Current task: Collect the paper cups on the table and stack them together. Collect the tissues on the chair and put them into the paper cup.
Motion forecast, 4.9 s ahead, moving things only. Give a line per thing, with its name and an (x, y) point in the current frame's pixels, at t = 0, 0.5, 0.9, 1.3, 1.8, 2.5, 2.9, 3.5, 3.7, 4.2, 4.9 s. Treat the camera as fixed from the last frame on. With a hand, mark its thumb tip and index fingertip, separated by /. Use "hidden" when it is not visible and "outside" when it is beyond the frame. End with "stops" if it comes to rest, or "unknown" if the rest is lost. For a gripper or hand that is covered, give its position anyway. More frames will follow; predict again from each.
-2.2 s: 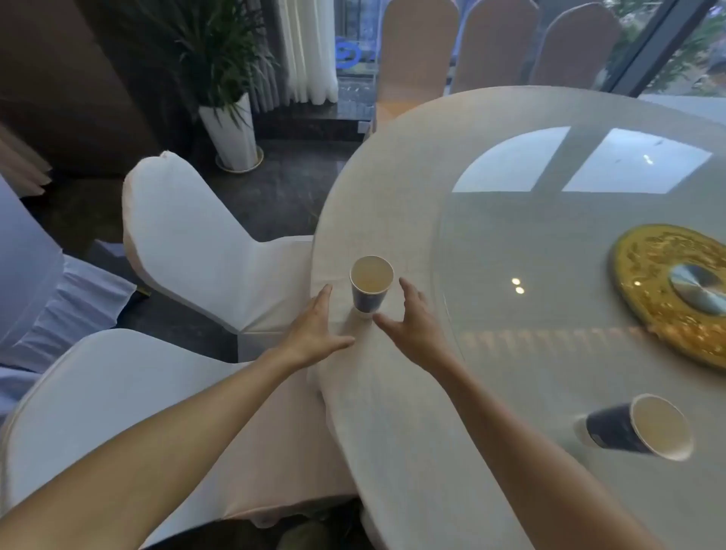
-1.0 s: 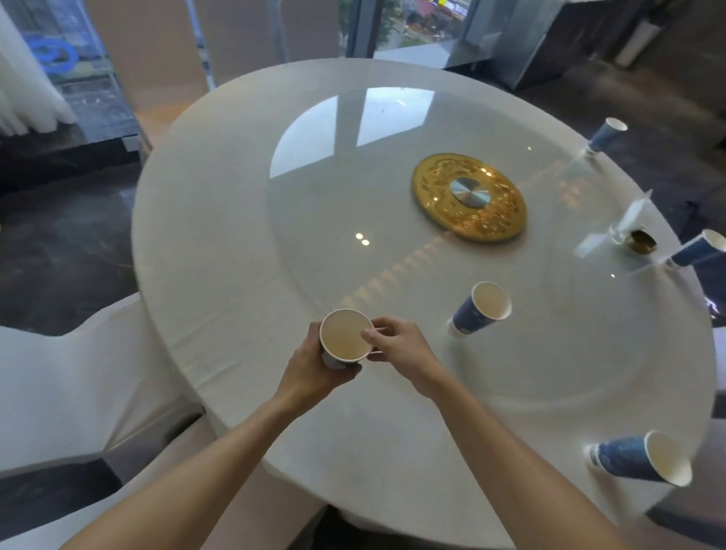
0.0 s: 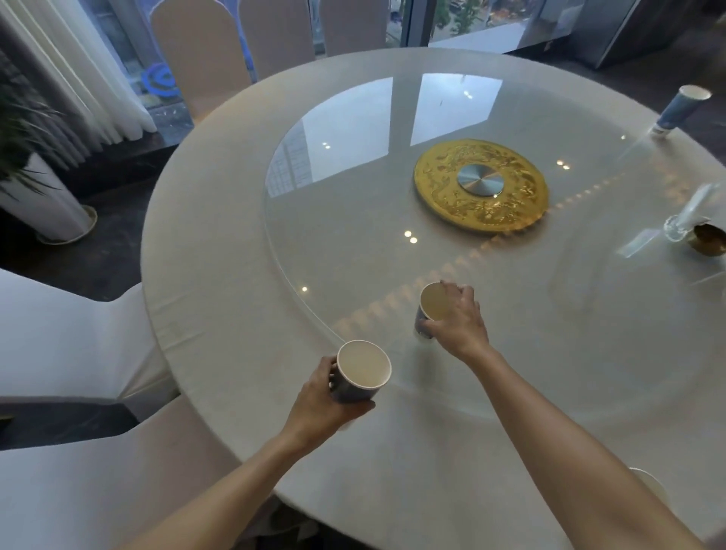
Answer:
blue paper cup: (361, 371) (398, 388) (439, 413) (485, 444) (538, 470) (562, 492) (605, 535) outside outside outside outside
blue paper cup: (434, 307) (466, 332) (508, 416) (504, 434) (533, 454) (559, 478) (603, 517) outside outside outside outside
blue paper cup: (649, 485) (649, 485) (649, 485) (649, 485) (649, 485) (639, 476) (710, 539) outside outside outside outside
left hand: (372, 406)/(348, 364) (401, 423)/(391, 369) (444, 452)/(438, 392) (496, 488)/(490, 416) (553, 511)/(524, 434) (564, 531)/(556, 456) outside/(597, 499) outside outside outside outside
right hand: (422, 320)/(441, 284) (465, 342)/(507, 306) (515, 433)/(559, 398) (498, 459)/(530, 415) (590, 457)/(613, 432) (671, 506)/(723, 470) outside outside outside outside outside

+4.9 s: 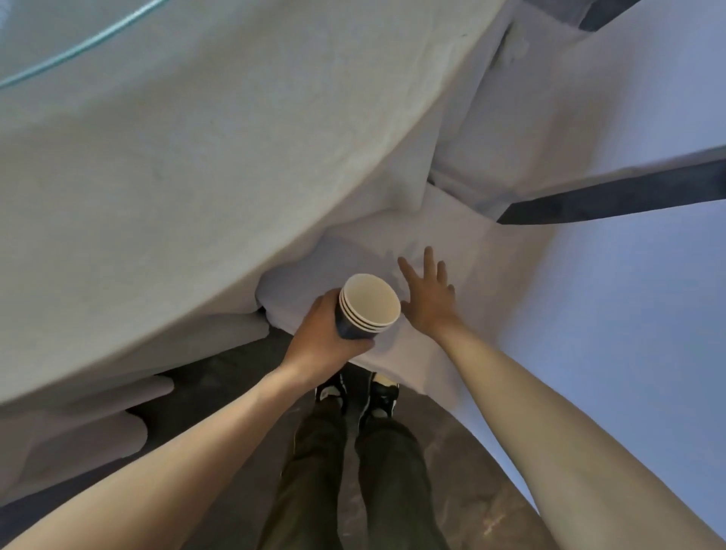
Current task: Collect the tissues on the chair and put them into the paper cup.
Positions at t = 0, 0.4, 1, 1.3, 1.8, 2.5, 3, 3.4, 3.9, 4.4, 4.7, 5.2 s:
blue paper cup: (357, 318) (361, 326) (534, 239) outside outside outside outside outside outside (554, 45) (591, 22) outside
blue paper cup: (363, 311) (367, 320) (558, 218) outside outside outside outside outside outside (551, 39) (587, 16) outside
blue paper cup: (369, 303) (371, 313) (523, 195) outside outside outside outside outside outside (520, 61) (550, 44) outside
crumpled white tissue: (513, 48) (513, 48) (513, 48) (513, 48) (513, 48) (513, 48) (513, 48) (513, 48) (513, 48) (502, 56) (557, 32) outside
left hand: (373, 342)/(351, 291) (379, 355)/(362, 303) (589, 333)/(569, 190) outside outside outside outside outside outside (586, 37)/(530, 50) (628, 10)/(560, 32) outside
right hand: (403, 302)/(402, 258) (423, 309)/(409, 301) (710, 142)/(709, 145) unknown

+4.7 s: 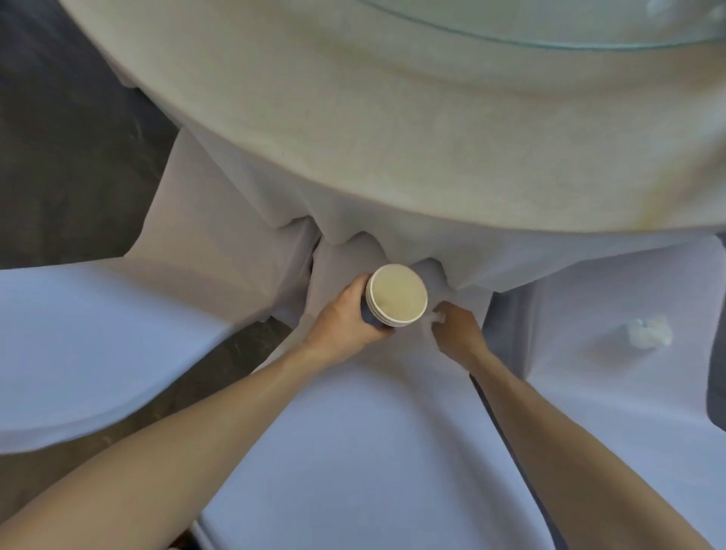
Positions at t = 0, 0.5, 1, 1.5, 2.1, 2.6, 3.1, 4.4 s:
blue paper cup: (387, 304) (493, 322) outside outside outside outside (652, 330) outside
blue paper cup: (391, 299) (506, 319) outside outside outside outside (657, 327) outside
blue paper cup: (397, 294) (519, 314) outside outside outside outside (666, 321) outside
crumpled white tissue: (438, 318) (586, 293) outside outside outside outside (661, 324) hidden
crumpled white tissue: (649, 333) (649, 333) (649, 333) (649, 333) (649, 333) (649, 333) (649, 333) outside
left hand: (396, 331)/(381, 282) (509, 378)/(510, 292) outside outside outside outside (668, 355)/(646, 304) outside
right hand: (441, 319)/(437, 314) (588, 295)/(603, 286) outside outside outside outside (637, 345)/(645, 307) outside

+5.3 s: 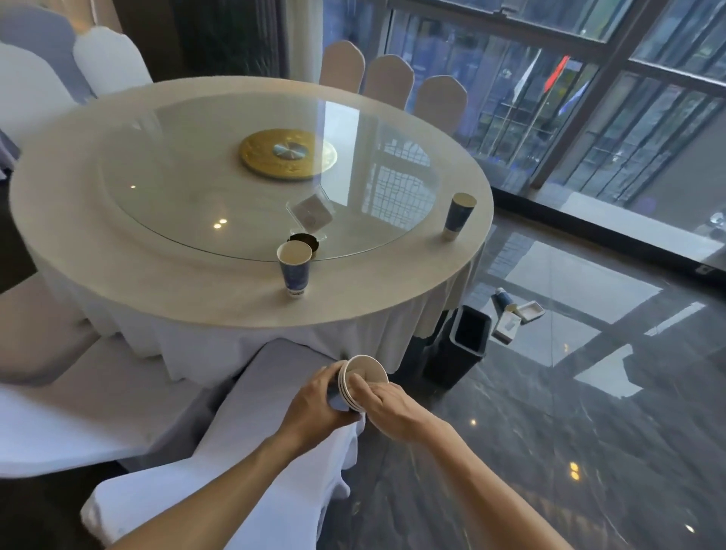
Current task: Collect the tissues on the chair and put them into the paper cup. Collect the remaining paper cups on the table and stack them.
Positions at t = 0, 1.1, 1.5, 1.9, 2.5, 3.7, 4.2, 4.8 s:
blue paper cup: (346, 390) (309, 301) (272, 300) (271, 252) (376, 197) (535, 248) (535, 251) (516, 203)
blue paper cup: (353, 386) (307, 295) (268, 295) (266, 247) (373, 192) (535, 247) (535, 250) (516, 201)
blue paper cup: (361, 380) (304, 288) (263, 288) (259, 241) (368, 185) (536, 246) (535, 249) (515, 197)
blue paper cup: (295, 268) (295, 268) (293, 263) (305, 270) (387, 257) (522, 261) (522, 267) (506, 222)
crumpled white tissue: hidden (303, 288) (261, 291) (257, 246) (370, 188) (534, 248) (534, 250) (515, 197)
left hand: (367, 410)/(351, 366) (327, 302)/(294, 291) (288, 303)/(255, 293) (289, 250)/(252, 251) (389, 200)/(357, 189) (525, 245)/(526, 241) (530, 244)/(524, 242) (529, 210)/(509, 193)
right hand: (354, 377)/(357, 409) (342, 286)/(344, 262) (293, 275)/(308, 238) (304, 272)/(309, 248) (385, 252)/(391, 233) (537, 258)/(535, 248) (546, 252)/(540, 250) (522, 196)/(516, 207)

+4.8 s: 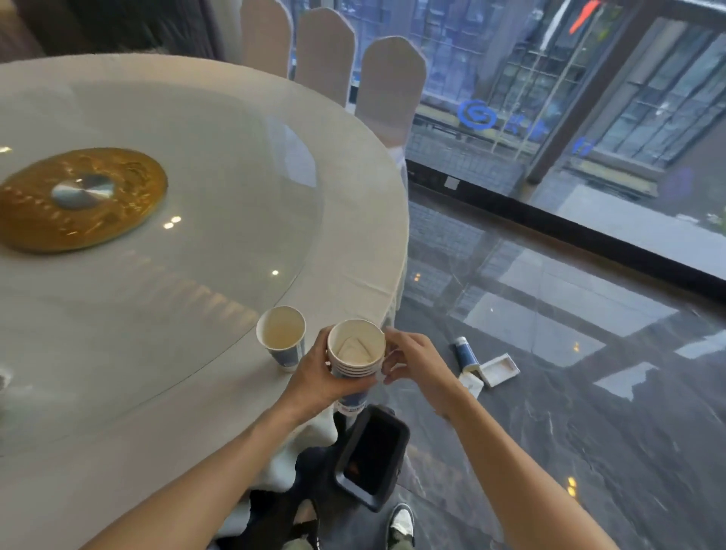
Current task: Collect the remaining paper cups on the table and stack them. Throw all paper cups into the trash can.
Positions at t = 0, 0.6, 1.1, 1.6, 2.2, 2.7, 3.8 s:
blue paper cup: (354, 365) (240, 388) (209, 362) (332, 288) (416, 353) (411, 386) (369, 471)
blue paper cup: (355, 359) (237, 382) (204, 355) (328, 280) (416, 345) (412, 383) (369, 471)
blue paper cup: (355, 349) (232, 372) (195, 343) (321, 269) (416, 331) (412, 377) (369, 470)
blue paper cup: (353, 382) (247, 402) (216, 377) (341, 305) (419, 366) (411, 395) (370, 468)
blue paper cup: (282, 336) (283, 335) (290, 334) (367, 352) (415, 389) (408, 412) (366, 481)
crumpled white tissue: (355, 349) (231, 374) (193, 342) (304, 336) (416, 330) (410, 380) (369, 468)
left hand: (376, 386)/(348, 335) (267, 395)/(216, 366) (230, 362)/(182, 337) (350, 297)/(314, 268) (424, 356)/(411, 324) (392, 375)/(399, 380) (366, 472)/(365, 470)
right hand: (382, 335)/(372, 355) (272, 367)/(289, 310) (273, 350)/(288, 307) (357, 360)/(373, 325) (402, 365)/(428, 341) (400, 414)/(419, 374) (379, 476)/(378, 473)

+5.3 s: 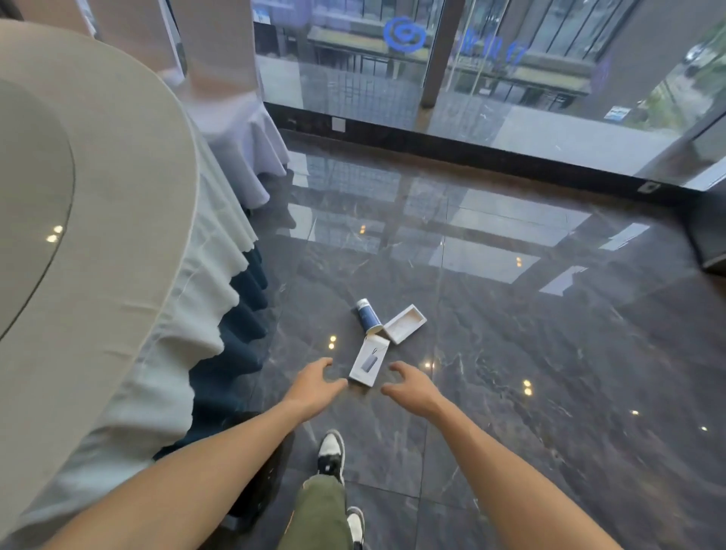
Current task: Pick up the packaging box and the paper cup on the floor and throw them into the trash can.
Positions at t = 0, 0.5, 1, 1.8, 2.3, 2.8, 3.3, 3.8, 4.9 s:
blue paper cup: (368, 316) (368, 316) (368, 316) (370, 316) (358, 323) (366, 343) (368, 345) (374, 333) (302, 366)
open white box tray: (404, 323) (404, 323) (404, 323) (406, 319) (402, 319) (383, 346) (386, 353) (394, 338) (328, 333)
white power bank packaging box: (369, 359) (369, 359) (369, 359) (369, 359) (369, 359) (369, 359) (364, 373) (374, 364) (352, 388)
left hand: (346, 381)/(331, 361) (378, 304)/(357, 289) (383, 318)/(370, 306) (366, 326)/(375, 312) (370, 322)/(357, 321) (376, 330)/(372, 340) (379, 332)/(375, 340) (382, 318)/(380, 328) (292, 334)/(302, 353)
right hand: (385, 390)/(388, 371) (412, 303)/(422, 287) (398, 312)/(405, 301) (395, 338)/(396, 321) (395, 338)/(395, 340) (377, 370)/(376, 369) (381, 364)/(385, 367) (385, 351)/(387, 349) (337, 347)/(344, 346)

